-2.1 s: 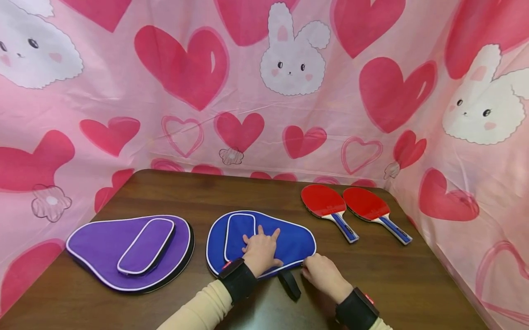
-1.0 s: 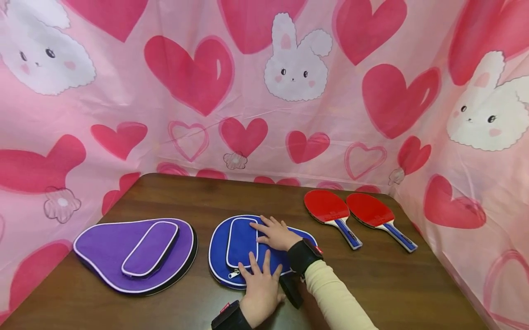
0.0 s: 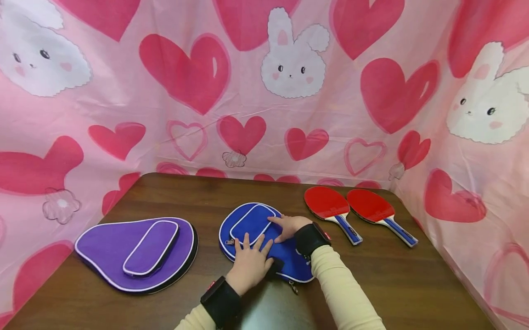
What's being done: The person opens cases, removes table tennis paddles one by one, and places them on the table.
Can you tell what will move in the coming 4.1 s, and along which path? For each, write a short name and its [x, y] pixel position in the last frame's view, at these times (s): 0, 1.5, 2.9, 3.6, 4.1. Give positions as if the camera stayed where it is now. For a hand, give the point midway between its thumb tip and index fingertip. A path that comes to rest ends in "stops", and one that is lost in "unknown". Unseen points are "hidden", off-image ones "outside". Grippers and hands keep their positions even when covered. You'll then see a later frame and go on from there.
blue paddle case: [264, 240] [271, 234] [264, 226] [245, 230] [241, 237]
left hand: [271, 254] [260, 239] [251, 213] [202, 183] [178, 215]
right hand: [267, 232] [275, 232] [275, 201] [213, 263] [205, 283]

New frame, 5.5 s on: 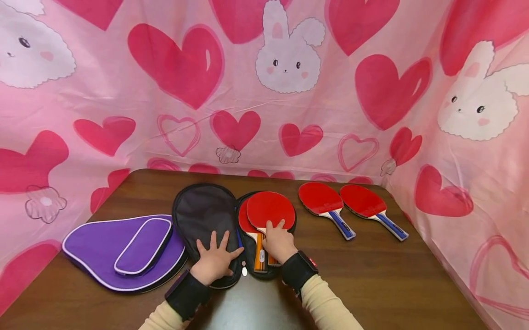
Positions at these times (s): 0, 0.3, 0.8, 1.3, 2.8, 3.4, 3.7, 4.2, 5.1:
red paddle with orange handle: [271, 218] [271, 218] [272, 219] [284, 212] [396, 261] [398, 261] [394, 258] [399, 261] [399, 261]
right hand: [264, 236] [264, 239] [267, 236] [281, 225] [405, 283] [408, 280] [395, 257] [270, 226] [252, 234]

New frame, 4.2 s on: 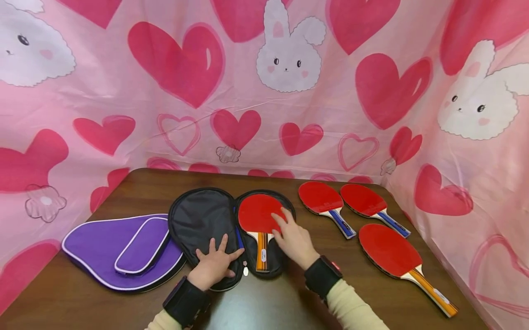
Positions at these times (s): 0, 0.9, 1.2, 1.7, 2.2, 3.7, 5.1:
blue paddle case: [233, 234] [233, 235] [233, 234] [232, 234] [232, 233] [232, 233] [250, 228]
red paddle with orange handle: [262, 223] [264, 222] [270, 219] [299, 221] [336, 254] [344, 258] [344, 258]
left hand: [234, 266] [234, 266] [234, 266] [234, 266] [234, 265] [204, 241] [244, 256]
right hand: [271, 226] [253, 233] [261, 231] [293, 238] [333, 270] [315, 242] [257, 253]

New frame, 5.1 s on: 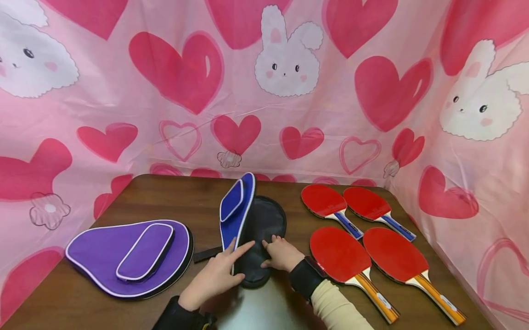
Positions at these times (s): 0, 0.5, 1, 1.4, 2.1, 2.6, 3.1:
left hand: [245, 261] [261, 271] [258, 279] [244, 274] [222, 245] [215, 240] unknown
right hand: [259, 258] [271, 266] [268, 232] [270, 241] [251, 259] [256, 270] [276, 289]

